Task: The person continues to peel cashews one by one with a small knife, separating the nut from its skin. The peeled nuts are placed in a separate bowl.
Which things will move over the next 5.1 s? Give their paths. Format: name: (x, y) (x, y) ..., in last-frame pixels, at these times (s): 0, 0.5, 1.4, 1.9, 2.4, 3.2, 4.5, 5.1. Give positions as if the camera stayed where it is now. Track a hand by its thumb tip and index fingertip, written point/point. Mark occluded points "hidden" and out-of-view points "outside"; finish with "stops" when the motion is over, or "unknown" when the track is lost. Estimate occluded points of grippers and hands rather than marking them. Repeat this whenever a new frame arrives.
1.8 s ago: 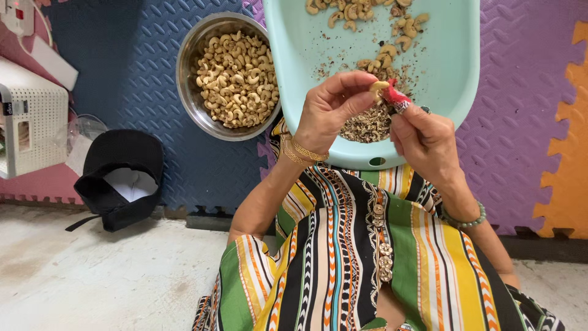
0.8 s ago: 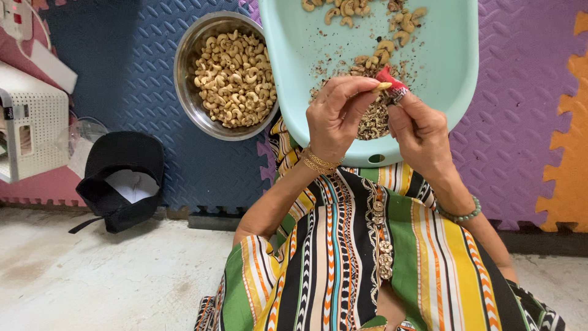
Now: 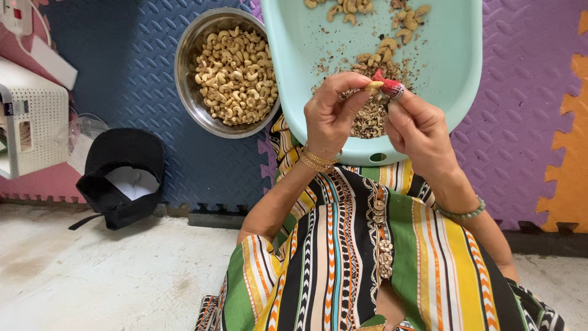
small black-handled knife: (388, 101) (387, 100) (413, 102) (433, 103) (426, 103) (409, 104) stops
cashew nut: (374, 85) (373, 84) (343, 84) hidden hidden hidden hidden hidden
cashew nut: hidden hidden hidden hidden (375, 46) (396, 87) stops
left hand: (364, 91)/(364, 81) (365, 90)/(365, 79) (334, 87)/(336, 75) (368, 25)/(373, 6) (367, 51)/(377, 36) (389, 95)/(399, 70) (388, 98)/(396, 77) (389, 100)/(395, 78)
right hand: (392, 105)/(383, 79) (392, 105)/(383, 79) (419, 98)/(405, 84) (437, 97)/(428, 95) (431, 100)/(417, 86) (411, 109)/(409, 81) (415, 114)/(416, 84) (413, 115)/(409, 94)

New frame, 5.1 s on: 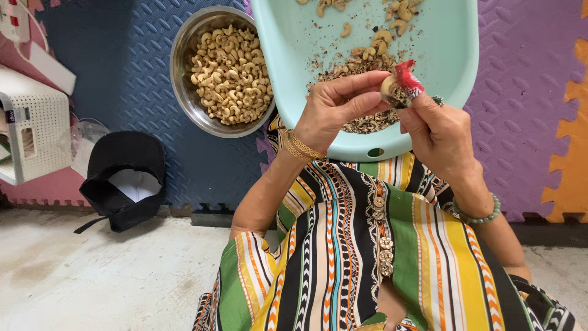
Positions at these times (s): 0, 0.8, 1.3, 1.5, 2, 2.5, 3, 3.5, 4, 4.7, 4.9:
small black-handled knife: (401, 103) (402, 99) (401, 99) (402, 98) (400, 97) (401, 98) (400, 103) (400, 100) (417, 94) (403, 112) (403, 112)
left hand: (380, 95)/(386, 72) (381, 96)/(385, 72) (382, 96)/(385, 71) (381, 96)/(384, 72) (383, 100)/(382, 75) (390, 99)/(384, 69) (384, 106)/(378, 79) (382, 106)/(375, 82) (375, 103)/(381, 74) (371, 98)/(379, 79) (371, 99)/(376, 79)
right hand: (407, 109)/(402, 88) (410, 103)/(399, 84) (407, 103)/(399, 84) (406, 102)/(396, 87) (403, 101)/(405, 111) (404, 103)/(396, 83) (405, 109)/(395, 95) (404, 104)/(395, 82) (421, 94)/(418, 63) (409, 116)/(404, 110) (407, 116)/(398, 84)

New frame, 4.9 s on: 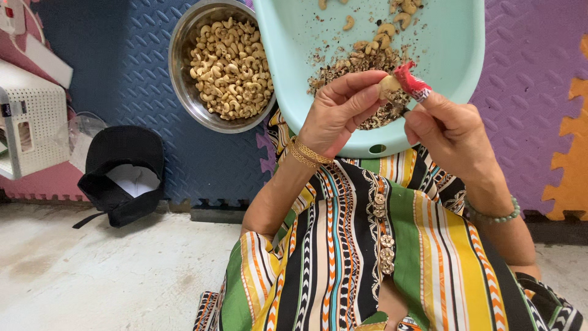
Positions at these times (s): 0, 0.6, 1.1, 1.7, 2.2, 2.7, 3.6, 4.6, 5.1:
small black-handled knife: (407, 109) (404, 105) (404, 104) (401, 107) (407, 103) (400, 108) (400, 105) (397, 106) (394, 106)
cashew nut: (389, 85) (387, 84) (385, 85) (382, 89) (378, 80) (383, 85) (380, 85) (379, 91) (373, 88)
right hand: (411, 113)/(403, 80) (411, 108)/(401, 108) (410, 110)/(399, 79) (408, 112)/(405, 100) (409, 105)/(407, 71) (408, 108)/(398, 80) (407, 105)/(393, 98) (404, 110)/(411, 121) (407, 105)/(386, 95)

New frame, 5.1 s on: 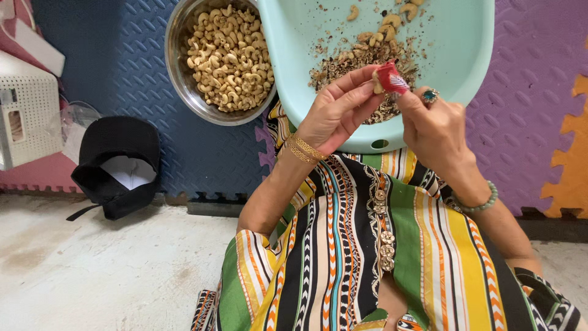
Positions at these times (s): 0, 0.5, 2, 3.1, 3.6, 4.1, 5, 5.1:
small black-handled knife: (399, 101) (413, 93) (388, 112) (420, 79) (416, 71) (395, 81) (399, 80) (401, 82)
cashew nut: (378, 82) (366, 86) (362, 92) hidden hidden hidden hidden hidden
cashew nut: hidden hidden hidden hidden (360, 25) (382, 60) (384, 68) (385, 69)
left hand: (368, 86)/(378, 67) (356, 95)/(373, 71) (353, 90)/(365, 77) outside (358, 40)/(356, 24) (378, 77)/(381, 46) (382, 88)/(385, 58) (383, 89)/(385, 57)
right hand: (411, 100)/(391, 89) (416, 90)/(400, 73) (396, 98)/(376, 92) (413, 78)/(413, 108) (414, 77)/(409, 48) (399, 87)/(397, 63) (405, 84)/(409, 101) (406, 86)/(403, 93)

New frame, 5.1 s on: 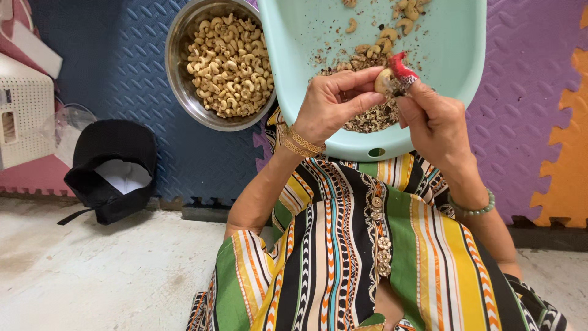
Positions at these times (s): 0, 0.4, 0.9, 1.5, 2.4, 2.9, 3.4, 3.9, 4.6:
small black-handled knife: (399, 94) (402, 93) (401, 93) (400, 96) (404, 96) (406, 97) (402, 94) (402, 94) (408, 109)
right hand: (403, 98)/(400, 104) (407, 98)/(405, 108) (409, 97)/(413, 118) (405, 100)/(400, 110) (405, 100)/(399, 64) (407, 100)/(400, 65) (405, 98)/(397, 66) (404, 102)/(398, 83) (412, 102)/(394, 69)

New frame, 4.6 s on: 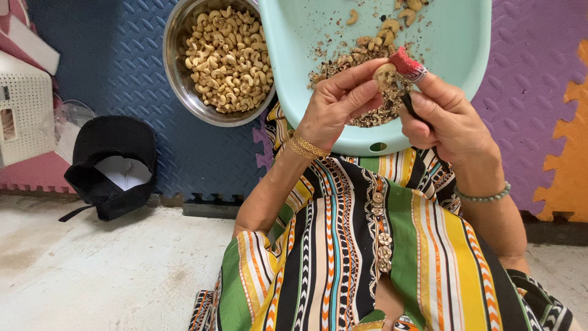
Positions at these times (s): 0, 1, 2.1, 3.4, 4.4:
small black-handled knife: (410, 103) (407, 105) (401, 82) (418, 82) (403, 81)
left hand: (376, 87)/(383, 61) (373, 92)/(385, 64) (382, 80)/(382, 52) (379, 78)/(393, 52) (386, 81)/(386, 53)
right hand: (414, 96)/(395, 62) (412, 100)/(394, 67) (403, 84)/(400, 55) (425, 76)/(412, 64) (406, 84)/(402, 51)

